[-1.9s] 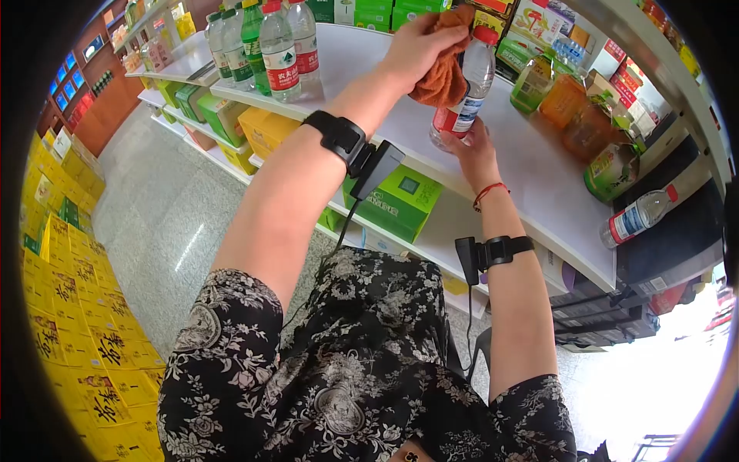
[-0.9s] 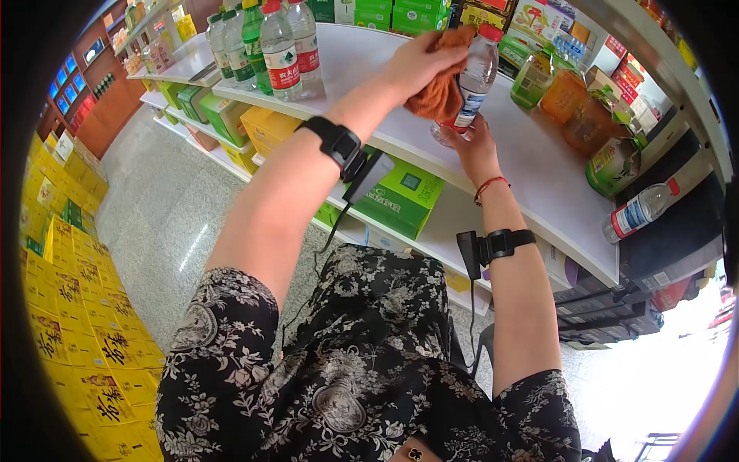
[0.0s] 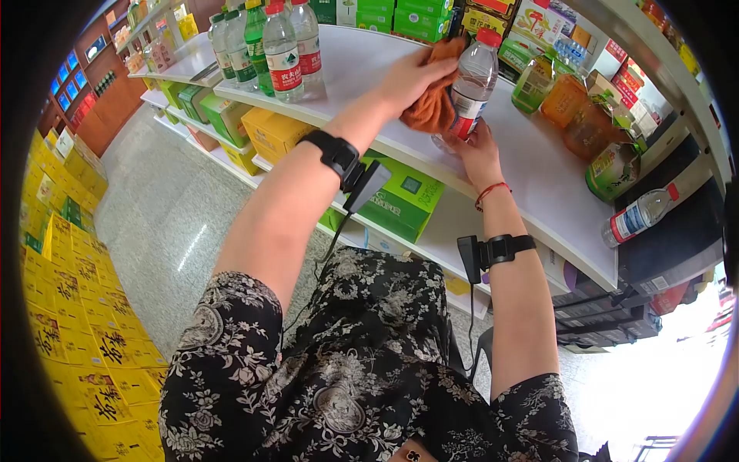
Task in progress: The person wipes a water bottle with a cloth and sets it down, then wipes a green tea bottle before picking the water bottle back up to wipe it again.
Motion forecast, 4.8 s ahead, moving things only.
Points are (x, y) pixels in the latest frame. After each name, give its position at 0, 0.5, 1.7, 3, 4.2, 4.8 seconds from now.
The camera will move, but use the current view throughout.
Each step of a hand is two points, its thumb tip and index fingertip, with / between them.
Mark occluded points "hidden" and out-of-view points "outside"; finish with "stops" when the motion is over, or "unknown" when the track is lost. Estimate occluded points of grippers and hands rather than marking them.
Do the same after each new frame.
orange cloth: (432, 99) (430, 100) (446, 82) (422, 128) (435, 76) (418, 132)
left hand: (452, 63)/(454, 57) (444, 53)/(447, 54) (462, 45)/(461, 38) (436, 89)/(439, 89) (451, 30)/(455, 32) (440, 97)/(440, 94)

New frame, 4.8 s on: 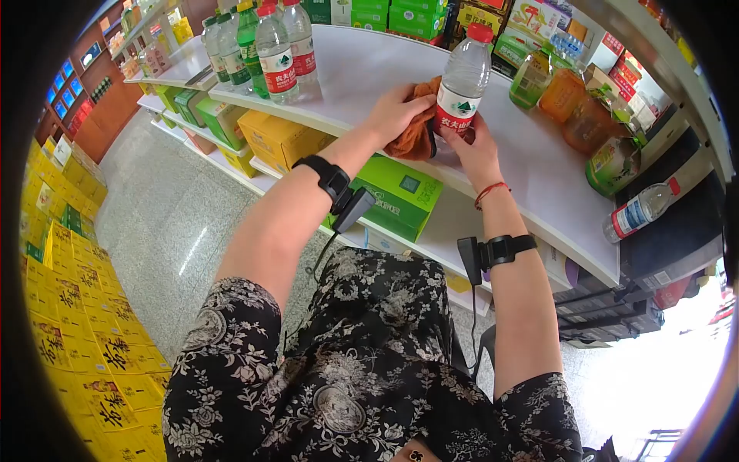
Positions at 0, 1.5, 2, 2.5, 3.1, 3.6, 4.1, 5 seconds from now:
orange cloth: (415, 131) (419, 117) (421, 116) (419, 117) (421, 115) (424, 108) (423, 104) (418, 115)
clear water bottle with red cap: (462, 87) (513, 100) (617, 170) (620, 177) stops
large green tea bottle: (531, 76) (531, 76) (531, 76) (531, 76) (531, 76) (534, 79) (533, 82) (497, 114)
left hand: (435, 94)/(436, 91) (426, 112)/(413, 96) stops
right hand: (442, 131)/(465, 109) (485, 139)/(506, 127) (589, 185)/(605, 188) (594, 192)/(611, 194) (544, 127)/(564, 127) (519, 73)/(549, 85) (521, 73)/(550, 82) (484, 119)/(516, 118)

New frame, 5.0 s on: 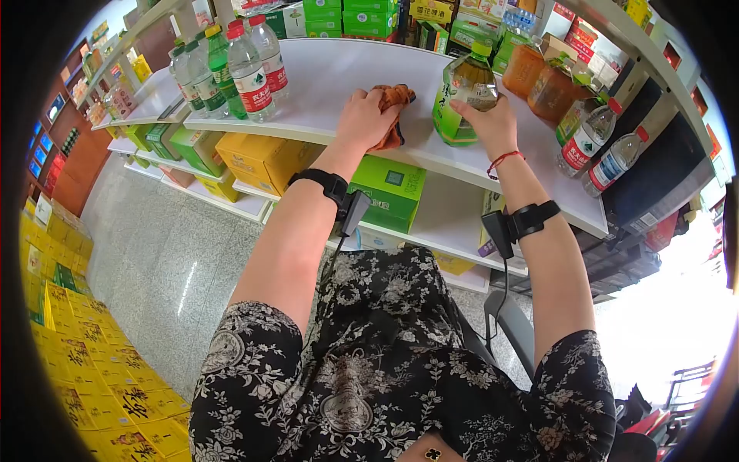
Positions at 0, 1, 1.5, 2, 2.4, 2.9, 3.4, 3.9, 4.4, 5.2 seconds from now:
orange cloth: (391, 111) (418, 85) (438, 107) (449, 78) (436, 106) (445, 87) (439, 106) (439, 87) (431, 126) (450, 85)
left hand: (396, 107)/(381, 92) (421, 64)/(409, 58) (443, 83)/(432, 75) (457, 46)/(447, 43) (440, 77)/(433, 74) (448, 53)/(448, 53) (440, 77)/(430, 76) (440, 58)/(427, 53) (431, 108)/(421, 89) (457, 76)/(437, 54)
right hand: (454, 105)/(483, 99) (476, 120)/(475, 114) (471, 121)/(476, 111) (473, 120)/(474, 113) (472, 121)/(476, 111) (472, 120)/(474, 113) (470, 123)/(475, 114) (474, 126)/(481, 105) (472, 125)/(477, 104) (462, 130)/(487, 104)

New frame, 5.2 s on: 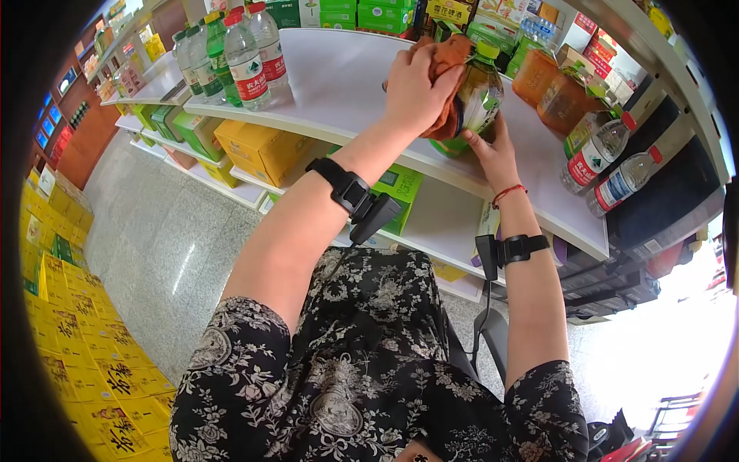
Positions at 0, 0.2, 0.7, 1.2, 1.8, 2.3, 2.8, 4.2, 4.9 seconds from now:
orange cloth: (449, 83) (433, 117) (448, 74) (425, 122) (452, 73) (431, 110) (449, 67) (431, 98) (512, 148)
large green tea bottle: (473, 99) (469, 99) (472, 100) (468, 100) (473, 102) (474, 99) (477, 100) (471, 99) (465, 84)
left hand: (457, 74)/(438, 49) (433, 96)/(434, 81) (455, 48)/(443, 35) (425, 103)/(428, 88) (462, 64)/(443, 39) (430, 90)/(436, 76) (462, 73)/(445, 44) (434, 74)/(417, 57) (518, 125)/(500, 98)
right hand: (461, 133)/(492, 107) (470, 133)/(488, 108) (456, 136)/(478, 118) (457, 136)/(476, 115) (459, 140)/(480, 114) (462, 136)/(491, 108) (460, 139)/(491, 110) (476, 132)/(504, 103) (520, 157)/(538, 130)

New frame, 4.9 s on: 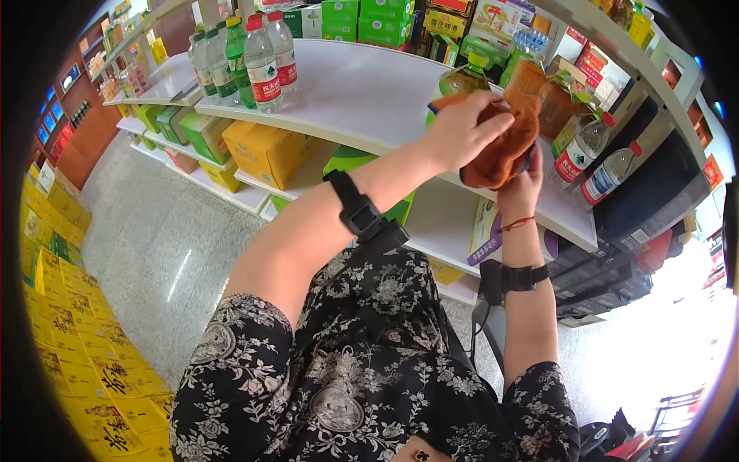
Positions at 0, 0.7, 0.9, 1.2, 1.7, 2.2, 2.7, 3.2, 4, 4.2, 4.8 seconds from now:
orange cloth: (502, 144) (498, 113) (489, 136) (510, 84) (494, 141) (501, 90) (484, 136) (496, 97) (484, 82) (487, 115) (465, 91)
large green tea bottle: (462, 90) (459, 103) (460, 102) (457, 103) (459, 102) (455, 103) (455, 104) (451, 102) (446, 98) (449, 99) (441, 98)
left hand: (506, 122)/(491, 102) (449, 128)/(432, 96) (449, 131)/(429, 96) (455, 143)/(432, 96) (454, 142)/(430, 95) (455, 142)/(432, 96) (441, 127)/(426, 95) (445, 131)/(429, 94) (445, 139)/(426, 99) (448, 140)/(422, 100) (451, 138)/(422, 101)
right hand: (510, 153)/(525, 130) (499, 124)/(496, 115) (497, 135)/(491, 129) (517, 84)/(513, 72) (502, 121)/(492, 121) (509, 95)/(504, 85) (493, 133)/(490, 131) (498, 106)/(496, 101) (493, 90)/(490, 85) (492, 124)/(490, 119) (473, 80)/(495, 62)

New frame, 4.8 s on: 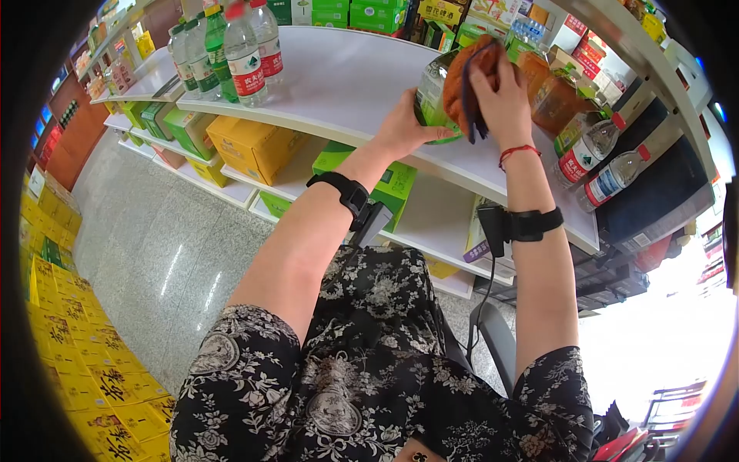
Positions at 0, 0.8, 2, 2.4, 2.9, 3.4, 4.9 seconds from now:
orange cloth: (470, 84) (488, 94) (489, 101) (476, 128) (488, 90) (473, 136) (482, 143)
left hand: (452, 135)/(420, 93) (446, 134)/(426, 91) (439, 124)/(425, 84) (441, 124)/(427, 87) (445, 123)/(426, 88) (445, 131)/(422, 91) (453, 131)/(424, 91)
right hand: (480, 72)/(504, 54) (489, 85)/(499, 76) (491, 95)/(494, 89) (483, 117)/(487, 108) (493, 82)/(498, 75) (480, 122)/(481, 120) (490, 143)/(498, 123)

